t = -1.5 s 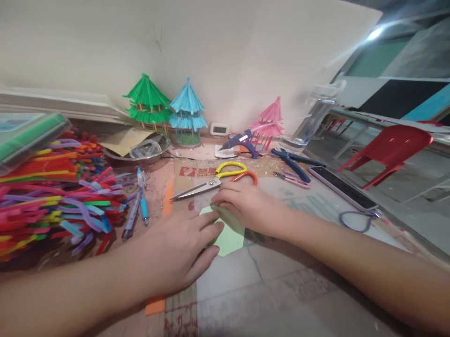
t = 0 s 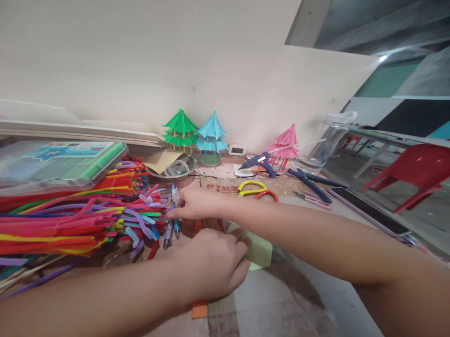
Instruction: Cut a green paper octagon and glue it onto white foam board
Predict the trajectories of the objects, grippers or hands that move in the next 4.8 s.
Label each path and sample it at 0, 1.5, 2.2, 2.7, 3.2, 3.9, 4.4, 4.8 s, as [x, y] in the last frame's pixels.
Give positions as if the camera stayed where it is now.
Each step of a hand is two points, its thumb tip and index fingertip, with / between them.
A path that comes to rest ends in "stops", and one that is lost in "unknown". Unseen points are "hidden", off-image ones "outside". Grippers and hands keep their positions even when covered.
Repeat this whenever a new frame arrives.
blue pen: [176, 212] [288, 204] [302, 225] [286, 205] [284, 205] [283, 206] [286, 203] [254, 240]
right hand: [168, 215]/[187, 216] [252, 206]/[256, 213] [264, 201]/[268, 213] [252, 206]/[263, 214] [252, 208]/[262, 215] [253, 208]/[263, 216] [253, 202]/[261, 210] [258, 207]/[240, 209]

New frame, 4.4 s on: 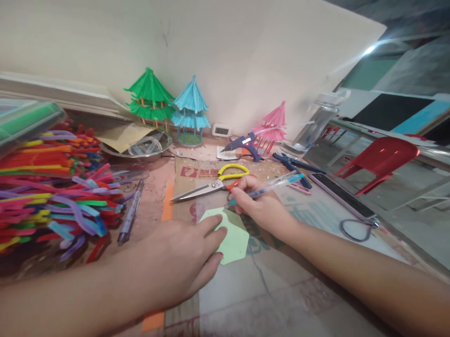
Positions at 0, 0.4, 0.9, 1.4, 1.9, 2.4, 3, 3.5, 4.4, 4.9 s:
blue pen: [266, 190] [228, 231] [158, 204] [137, 218] stops
left hand: [215, 252]/[217, 243] [216, 257]/[213, 247] [215, 256]/[212, 244] [214, 254]/[217, 240] [214, 253]/[218, 240] [216, 250]/[216, 241] [215, 252]/[217, 240] [199, 243]/[217, 250] [213, 255]/[217, 246] [214, 256]/[218, 248]
right hand: [229, 189]/[238, 198] [234, 196]/[212, 198] [148, 188]/[138, 198] [184, 163]/[175, 164] [233, 201]/[226, 205] [227, 205]/[220, 210] [228, 203]/[220, 209] [226, 197]/[221, 193] [223, 210]/[214, 215] [223, 208]/[215, 215]

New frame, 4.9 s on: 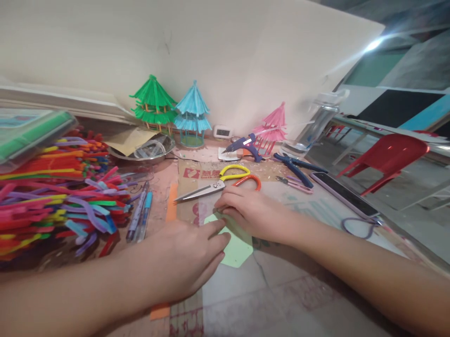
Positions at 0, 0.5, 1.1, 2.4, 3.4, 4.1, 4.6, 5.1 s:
green paper octagon: [229, 240] [229, 239] [229, 233] [229, 232] [227, 225] [225, 227] [222, 232] [221, 232]
small brown disc: hidden hidden hidden [222, 201] [233, 188] [227, 204] hidden hidden
left hand: [216, 252]/[220, 245] [216, 250]/[222, 242] [221, 256]/[218, 244] [218, 253]/[213, 247] [216, 245]/[208, 244] [214, 253]/[217, 251] [207, 265]/[214, 259] [207, 264]/[207, 268]
right hand: [224, 207]/[217, 213] [224, 204]/[218, 209] [224, 203]/[217, 209] [223, 201]/[217, 202] [233, 188]/[228, 186] [228, 206]/[221, 205] [220, 217]/[213, 223] [217, 217]/[209, 225]

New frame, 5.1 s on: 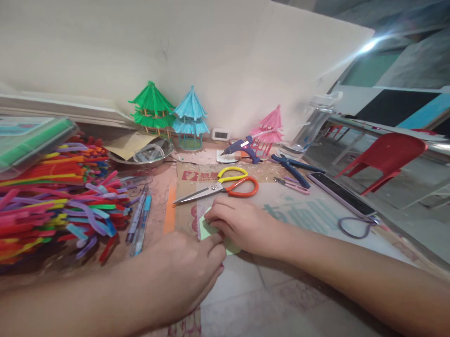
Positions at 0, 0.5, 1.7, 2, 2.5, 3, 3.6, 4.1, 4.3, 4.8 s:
green paper octagon: [219, 234] [221, 231] [221, 232] [222, 233] [224, 230] [222, 251] stops
small brown disc: hidden hidden hidden hidden hidden hidden [218, 225] [211, 244] [210, 239] [208, 247]
left hand: [206, 266]/[206, 270] [214, 261]/[211, 264] [212, 263]/[209, 265] [213, 262]/[210, 266] [213, 244]/[207, 248] [204, 219]/[219, 214] [208, 222]/[210, 227] [204, 220]/[204, 230] [204, 221]/[204, 233] [199, 228]/[201, 231]
right hand: [215, 219]/[208, 227] [223, 214]/[218, 218] [214, 203]/[209, 210] [214, 206]/[210, 211] [230, 174]/[228, 172] [225, 180]/[223, 178] [219, 228]/[214, 226] [208, 247]/[208, 249] [209, 244]/[207, 247] [206, 244]/[201, 252]

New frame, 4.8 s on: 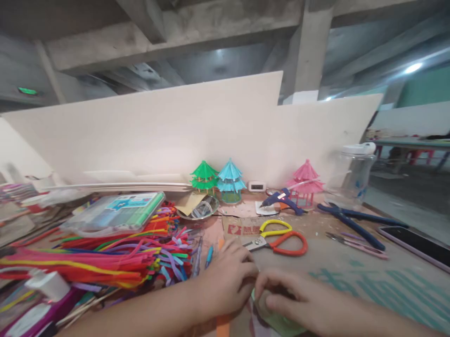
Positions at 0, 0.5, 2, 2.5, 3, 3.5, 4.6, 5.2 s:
green paper octagon: [278, 316] [278, 316] [278, 316] [278, 316] [278, 316] [278, 316] [284, 295] [285, 276]
white foam board: hidden hidden [146, 127] [262, 108] [338, 252] [332, 267] [369, 239] [372, 240]
left hand: [254, 281]/[256, 286] [212, 223]/[212, 228] [155, 123]/[159, 124] [212, 109]/[209, 112] [261, 265]/[278, 280] [274, 258]/[296, 257] [275, 304]/[274, 265] [275, 282]/[275, 233]
right hand: [264, 297]/[260, 306] [273, 241]/[273, 252] unknown

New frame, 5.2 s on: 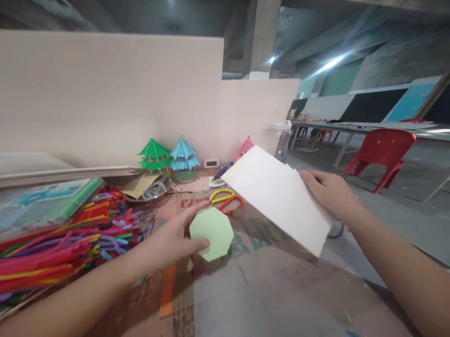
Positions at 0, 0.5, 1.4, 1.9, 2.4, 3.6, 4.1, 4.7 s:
green paper octagon: [211, 233] [210, 231] [220, 257] [198, 199] [193, 200] [209, 254] stops
white foam board: [279, 197] [279, 222] [257, 263] [234, 250] [268, 172] [232, 259] stops
yellow and orange scissors: [219, 200] [219, 200] [219, 200] [219, 200] [219, 200] [207, 206] [239, 191] [278, 182]
left hand: [207, 240]/[213, 203] [208, 223]/[209, 194] [208, 241]/[214, 229] [181, 194]/[177, 207] [189, 193]/[183, 205] [204, 234]/[205, 245] [205, 233]/[206, 244] [205, 232]/[208, 243]
right hand: [301, 174]/[294, 183] [280, 186]/[275, 198] [250, 219]/[250, 225] [253, 205]/[255, 213] [277, 180]/[279, 189] [227, 203]/[209, 198] [259, 195]/[239, 183] [284, 187]/[283, 183]

